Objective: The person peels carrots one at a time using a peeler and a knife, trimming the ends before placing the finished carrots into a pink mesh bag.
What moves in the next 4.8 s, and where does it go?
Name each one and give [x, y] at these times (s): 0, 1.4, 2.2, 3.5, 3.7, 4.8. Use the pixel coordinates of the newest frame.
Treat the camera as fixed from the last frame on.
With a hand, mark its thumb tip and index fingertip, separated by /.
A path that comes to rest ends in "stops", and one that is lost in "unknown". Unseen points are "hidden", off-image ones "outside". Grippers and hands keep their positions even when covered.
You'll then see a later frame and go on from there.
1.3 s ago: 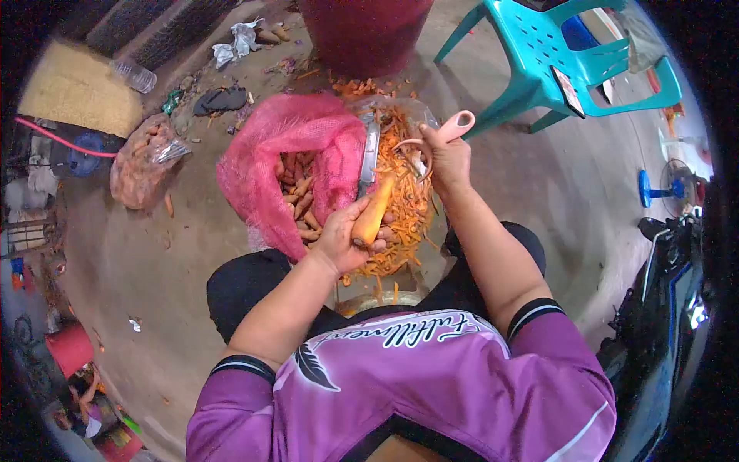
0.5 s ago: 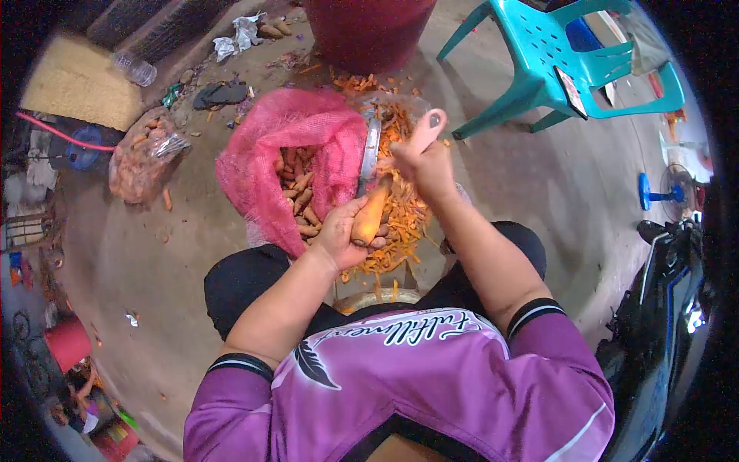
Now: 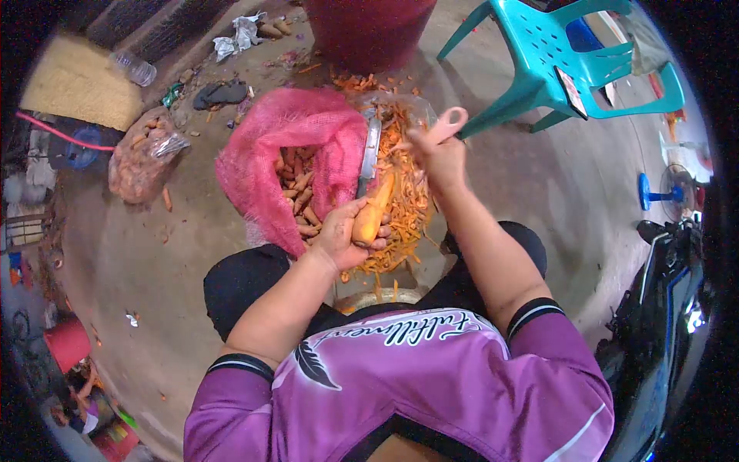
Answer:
pink Y-shaped peeler: [426, 141] [426, 142] [418, 145] [418, 145] [404, 162] [389, 183]
right hand: [412, 134]/[417, 142] [413, 131]/[417, 136] [404, 138]/[410, 144] [409, 133]/[412, 138] [388, 154]/[394, 157] [370, 185]/[377, 182]

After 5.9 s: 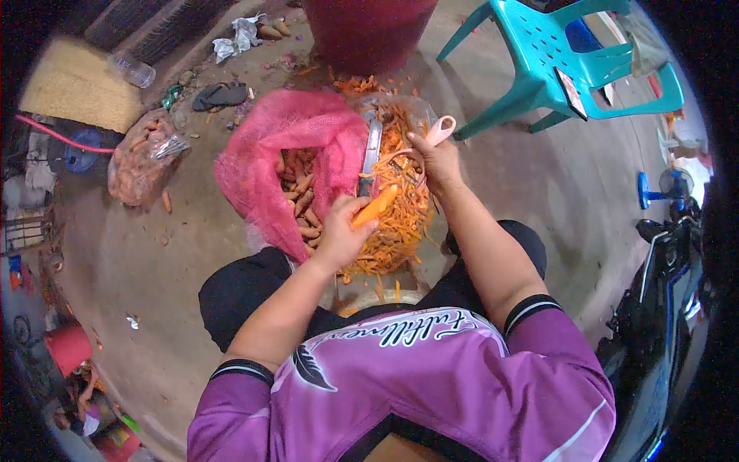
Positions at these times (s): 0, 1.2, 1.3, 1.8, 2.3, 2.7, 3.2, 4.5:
slender orange carrot: [373, 208] [331, 201] [343, 207] [384, 201] [396, 212] [373, 230] [363, 199] [386, 208]
pink Y-shaped peeler: [416, 150] [386, 172] [392, 164] stops
large black-handled knife: [369, 158] [369, 158] [372, 165] [418, 156] [404, 164] [384, 182] [376, 168] [383, 180]
left hand: [373, 223]/[370, 204] [336, 206]/[340, 189] [350, 211]/[350, 194] [391, 213]/[388, 195] [402, 228]/[407, 209] [394, 215]/[399, 207] [363, 171]/[382, 168] [393, 218]/[387, 203]
right hand: [412, 135]/[416, 142] [357, 184]/[372, 181] [361, 176]/[373, 179] [417, 187]/[419, 188] [412, 222]/[414, 186] [400, 220]/[413, 192] [378, 221]/[396, 186] [386, 218]/[397, 202]

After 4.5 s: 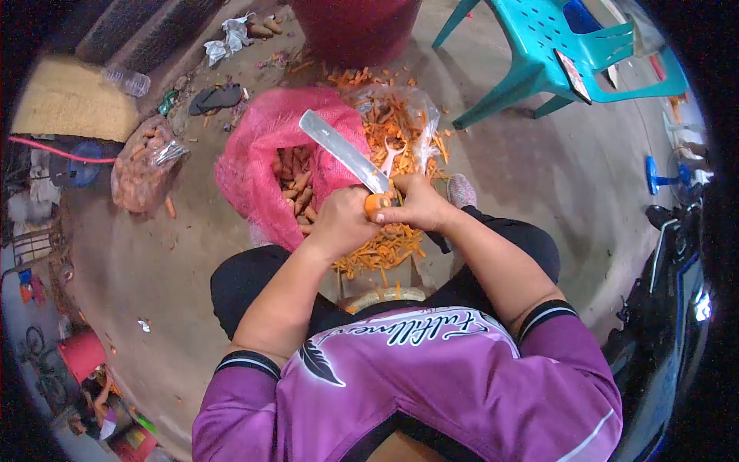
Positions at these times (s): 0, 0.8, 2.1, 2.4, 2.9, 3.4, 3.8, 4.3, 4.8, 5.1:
slender orange carrot: [374, 208] [362, 218] [306, 198] [298, 204] [296, 197] [285, 180] [309, 174] [300, 158] [296, 162] [309, 175]
large black-handled knife: [372, 178] [391, 153] [380, 207] [374, 213] [356, 228] [362, 207] [359, 209] [359, 207] [359, 209] [366, 209]
left hand: [382, 218]/[376, 203] [385, 199]/[385, 203] [273, 160]/[302, 174] [269, 165]/[300, 177] [262, 169]/[282, 172] [270, 163]/[288, 172] [274, 170]/[288, 169] [268, 165]/[284, 160] [273, 162]/[287, 154] [281, 163]/[302, 169]
right hand: [375, 219]/[389, 200] [381, 174]/[394, 184] [394, 227]/[408, 217] [387, 236]/[401, 226] [363, 250]/[374, 246] [376, 230]/[386, 218] [378, 231]/[390, 221] [374, 227]/[388, 219] [376, 230]/[380, 224] [387, 227]/[396, 217]

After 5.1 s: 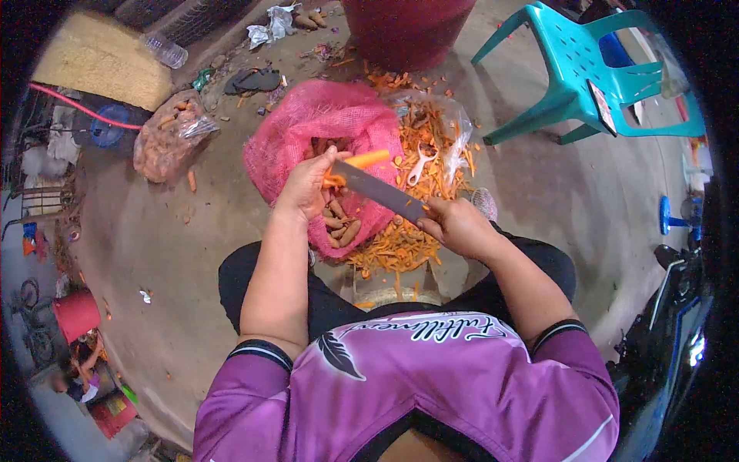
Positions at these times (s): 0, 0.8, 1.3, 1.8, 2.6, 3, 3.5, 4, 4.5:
slender orange carrot: [354, 164] [337, 141] [329, 140] [328, 139] [384, 162] [392, 178] [387, 176] hidden hidden
large black-handled knife: [404, 204] [400, 209] [395, 225] [404, 215] [420, 157] [402, 172] [452, 169] [449, 174] [431, 187]
left hand: [330, 148]/[348, 157] [321, 137]/[342, 145] [315, 139]/[335, 142] [316, 137]/[334, 138] [371, 148]/[397, 150] [385, 155]/[409, 156] [382, 153]/[401, 162] outside [336, 173]/[331, 167]
right hand: [425, 224]/[433, 216] [413, 233]/[426, 226] [397, 241]/[402, 246] [409, 224]/[411, 238] [408, 199]/[431, 175] [392, 214]/[416, 176] [453, 159]/[449, 180] [450, 163]/[445, 182] [426, 187]/[434, 194]

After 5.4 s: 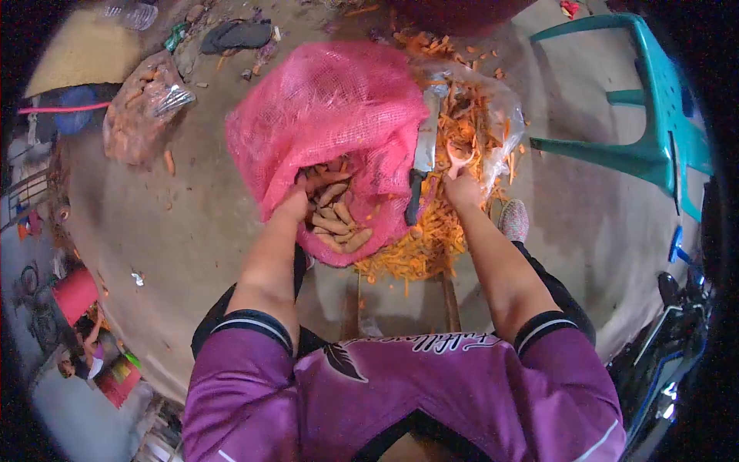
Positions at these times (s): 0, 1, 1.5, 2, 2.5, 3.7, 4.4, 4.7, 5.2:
pink Y-shaped peeler: [456, 165] outside [519, 431] [557, 329] [542, 333] [564, 314] [575, 277] [518, 408] [510, 428]
thick orange carrot: hidden [421, 336] [452, 291] [451, 321] [451, 314] [458, 329] [460, 338] [457, 320] [448, 314]
left hand: [303, 179]/[309, 187] [415, 336]/[443, 312] [448, 274]/[476, 269] [448, 293]/[476, 298] [449, 288]/[473, 299] [463, 312]/[479, 314] [468, 318]/[489, 324] [457, 297]/[477, 303] [450, 293]/[472, 293]
right hand: [446, 172]/[460, 173] [507, 414]/[525, 392] [545, 314]/[545, 301] [592, 219]/[584, 220] [565, 225]/[563, 223] [597, 213]/[585, 212] [597, 199]/[591, 207] [542, 285]/[532, 275] [523, 311]/[521, 300]

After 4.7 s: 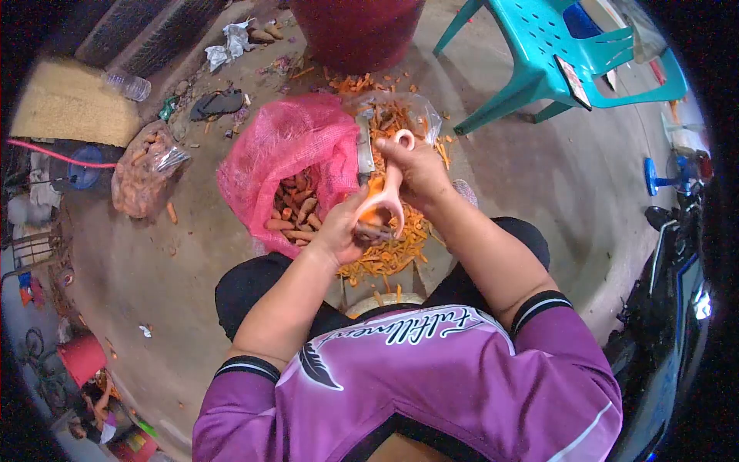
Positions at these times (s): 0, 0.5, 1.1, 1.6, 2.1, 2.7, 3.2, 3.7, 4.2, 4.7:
pink Y-shaped peeler: [390, 189] [385, 196] [388, 191] [383, 199] [382, 202] [382, 201] [381, 203] [383, 196] [419, 144] [418, 143]
right hand: [382, 136]/[387, 144] [374, 149]/[383, 155] [375, 145]/[382, 150] [373, 149]/[380, 153] [369, 155]/[379, 162] [368, 160]/[376, 162] [370, 156]/[378, 158] [374, 149]/[383, 154] [432, 105]/[433, 114] [428, 109]/[432, 116]

